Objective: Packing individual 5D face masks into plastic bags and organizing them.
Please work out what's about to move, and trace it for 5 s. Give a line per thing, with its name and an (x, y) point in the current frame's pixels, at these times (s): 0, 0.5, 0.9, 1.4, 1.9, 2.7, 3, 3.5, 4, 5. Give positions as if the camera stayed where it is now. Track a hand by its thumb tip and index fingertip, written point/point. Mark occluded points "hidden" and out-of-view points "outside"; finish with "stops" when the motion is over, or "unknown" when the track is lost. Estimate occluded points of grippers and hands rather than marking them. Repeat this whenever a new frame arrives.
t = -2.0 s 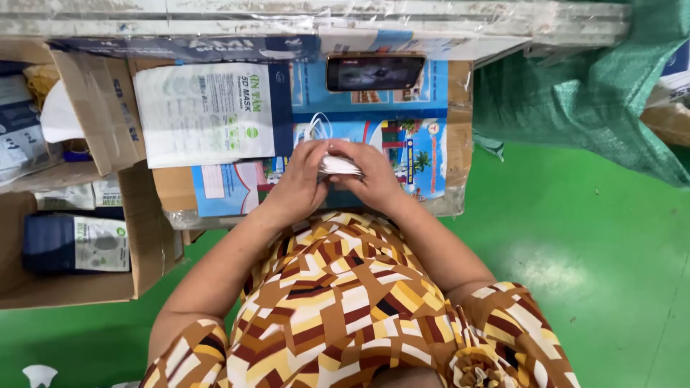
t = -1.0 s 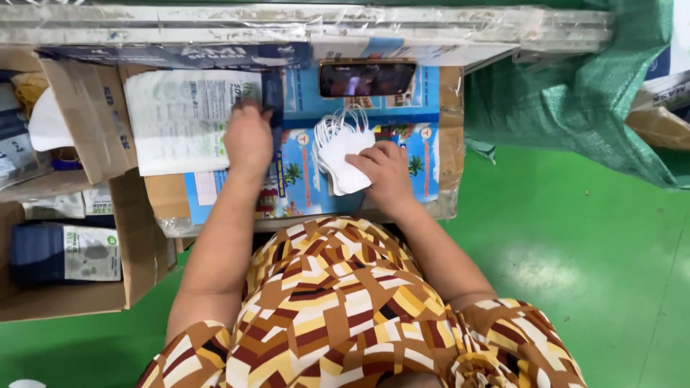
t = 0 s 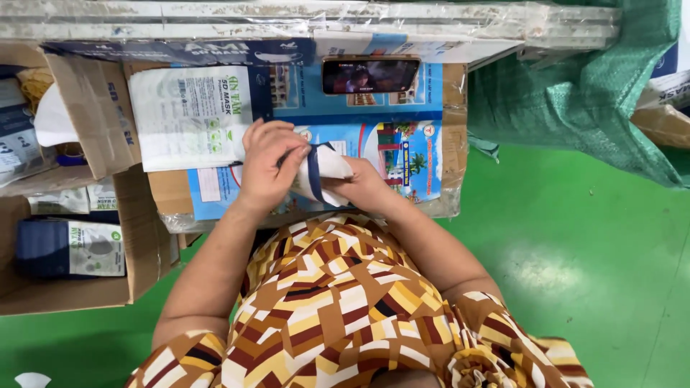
white and navy mask bag: (306, 176) (311, 184) (304, 166) (306, 177) (303, 179) (307, 182) (310, 183) (312, 185) (323, 187) (314, 184)
left hand: (307, 150)/(306, 147) (315, 158)/(314, 159) (291, 147)/(284, 142) (303, 161)/(302, 156) (299, 163)/(298, 161) (310, 168)/(305, 163) (313, 168)/(302, 162) (311, 172)/(304, 162) (319, 176)/(315, 168) (304, 162)/(302, 160)
right hand: (322, 185)/(316, 173) (326, 197)/(324, 192) (325, 184)/(325, 164) (325, 190)/(331, 174) (324, 189)/(326, 171) (332, 196)/(331, 189) (327, 192)/(329, 176) (335, 184)/(328, 177) (332, 176)/(329, 169) (340, 176)/(347, 171)

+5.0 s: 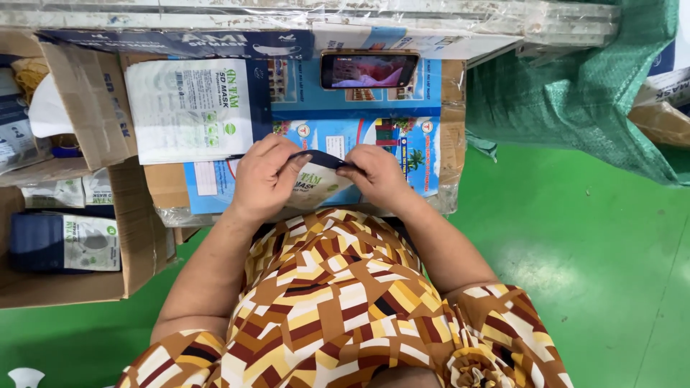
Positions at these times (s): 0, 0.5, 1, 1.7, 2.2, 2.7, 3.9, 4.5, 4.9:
white and navy mask bag: (315, 179) (579, 51) outside hidden hidden hidden hidden hidden hidden
stack of white face masks: hidden hidden hidden (332, 155) (330, 151) (337, 162) (499, 222) (341, 150) (340, 144)
white and navy mask bag: (198, 110) (198, 110) (198, 110) (198, 110) (198, 110) (198, 110) (198, 110) (189, 110) (269, 117)
left hand: (305, 157)/(303, 155) (250, 60)/(233, 27) unknown
right hand: (340, 172)/(348, 167) (505, 120)/(506, 104) (454, 132)/(449, 124) (339, 167)/(345, 132) (330, 170)/(346, 129) (335, 168)/(334, 151) (388, 150)/(387, 144) (356, 169)/(342, 148) (329, 145)/(331, 134)

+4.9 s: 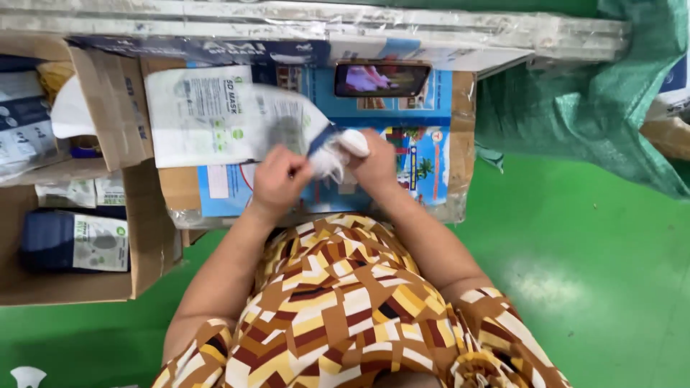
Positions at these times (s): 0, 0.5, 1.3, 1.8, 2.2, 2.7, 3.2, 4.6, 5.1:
stack of white face masks: (345, 149) (327, 162) hidden hidden hidden hidden hidden hidden hidden
white and navy mask bag: (282, 124) (303, 176) (322, 186) (564, 40) hidden hidden hidden hidden hidden
stack of white face masks: hidden hidden hidden hidden hidden (335, 146) (327, 143) (331, 175) (342, 141)
white and navy mask bag: (203, 114) (203, 114) (203, 114) (203, 114) (203, 114) (203, 114) (203, 114) (224, 111) (287, 138)
left hand: (316, 164)/(304, 163) (312, 145)/(303, 131) (319, 165)/(320, 158) (270, 28)/outside unknown
right hand: (335, 150)/(337, 139) (321, 179)/(319, 166) (330, 170)/(330, 154) (563, 106)/(559, 87) (490, 116)/(484, 108) (349, 157)/(355, 130) (328, 170)/(351, 115) (339, 171)/(335, 144) (331, 162)/(328, 153)

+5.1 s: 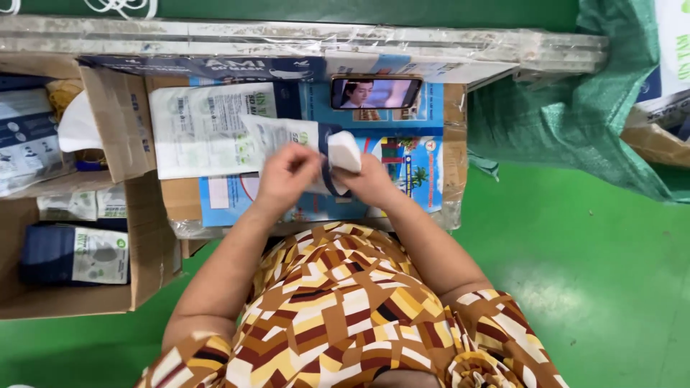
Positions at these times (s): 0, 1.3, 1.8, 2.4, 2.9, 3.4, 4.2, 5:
white and navy mask bag: (293, 151) (546, 65) hidden hidden hidden hidden hidden hidden
stack of white face masks: hidden outside (330, 55) (335, 164) (340, 166) (375, 182) (315, 191) (319, 175)
white and navy mask bag: (216, 127) (216, 127) (216, 127) (216, 127) (216, 127) (216, 127) (266, 138) (272, 152)
left hand: (320, 160)/(312, 157) (295, 46)/outside (302, 99)/(306, 67) (315, 170)/(329, 146) (329, 174)/(336, 142) (291, 148)/(276, 116) (293, 161)/(286, 160) (311, 175)/(301, 170)
right hand: (333, 175)/(330, 166) (533, 130)/(529, 112) (405, 142)/(429, 101) (332, 195)/(351, 142) (343, 178)/(345, 160) (394, 176)/(389, 158) (321, 190)/(326, 148) (326, 175)/(327, 159)

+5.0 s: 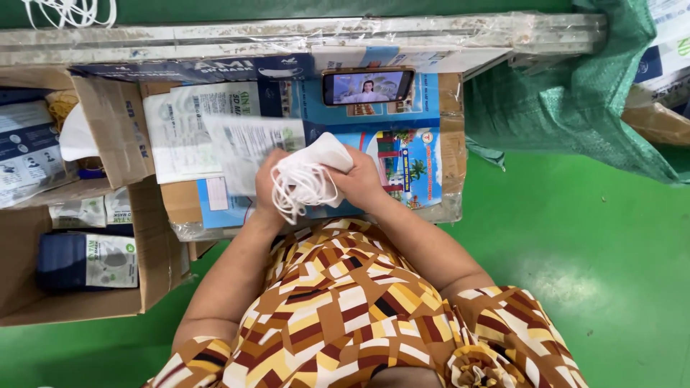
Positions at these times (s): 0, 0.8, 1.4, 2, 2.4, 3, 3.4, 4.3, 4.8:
white and navy mask bag: (257, 149) (302, 193) (319, 193) (642, 40) hidden hidden hidden hidden hidden
stack of white face masks: (70, 11) (70, 11) (70, 11) (70, 11) (219, 105) (330, 175) (330, 161) (334, 159) (338, 156)
white and navy mask bag: (194, 127) (194, 127) (194, 127) (194, 127) (194, 127) (194, 127) (194, 127) (206, 127) (254, 152)
left hand: (306, 170)/(296, 166) (295, 150)/(290, 148) (315, 173)/(312, 168) unknown
right hand: (321, 170)/(321, 153) (328, 183)/(317, 174) (330, 174)/(327, 167) (558, 103)/(562, 81) (422, 129)/(426, 110) (333, 181)/(337, 146) (322, 189)/(329, 148) (349, 178)/(336, 159) (329, 158)/(329, 148)

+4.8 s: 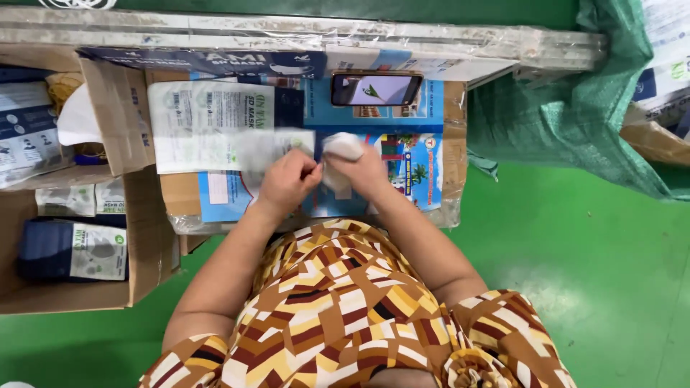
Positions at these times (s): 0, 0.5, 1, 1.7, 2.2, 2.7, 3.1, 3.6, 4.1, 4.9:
stack of white face masks: (342, 156) (328, 156) hidden hidden hidden hidden hidden hidden hidden hidden
white and navy mask bag: (270, 149) (304, 186) (321, 198) (640, 50) hidden hidden hidden hidden hidden hidden
stack of white face masks: (78, 4) (78, 4) (78, 4) (78, 4) (232, 95) (327, 152) (341, 174) (340, 168) (342, 176) (354, 155)
left hand: (319, 166)/(309, 167) (301, 143)/(298, 144) (323, 168)/(321, 162) (206, 31)/outside unknown
right hand: (332, 159)/(333, 149) (333, 184)/(326, 170) (335, 177)/(336, 162) (607, 121)/(616, 101) (434, 137)/(428, 129) (346, 167)/(352, 143) (337, 187)/(359, 138) (337, 179)/(336, 158) (334, 187)/(334, 163) (367, 174)/(365, 151)

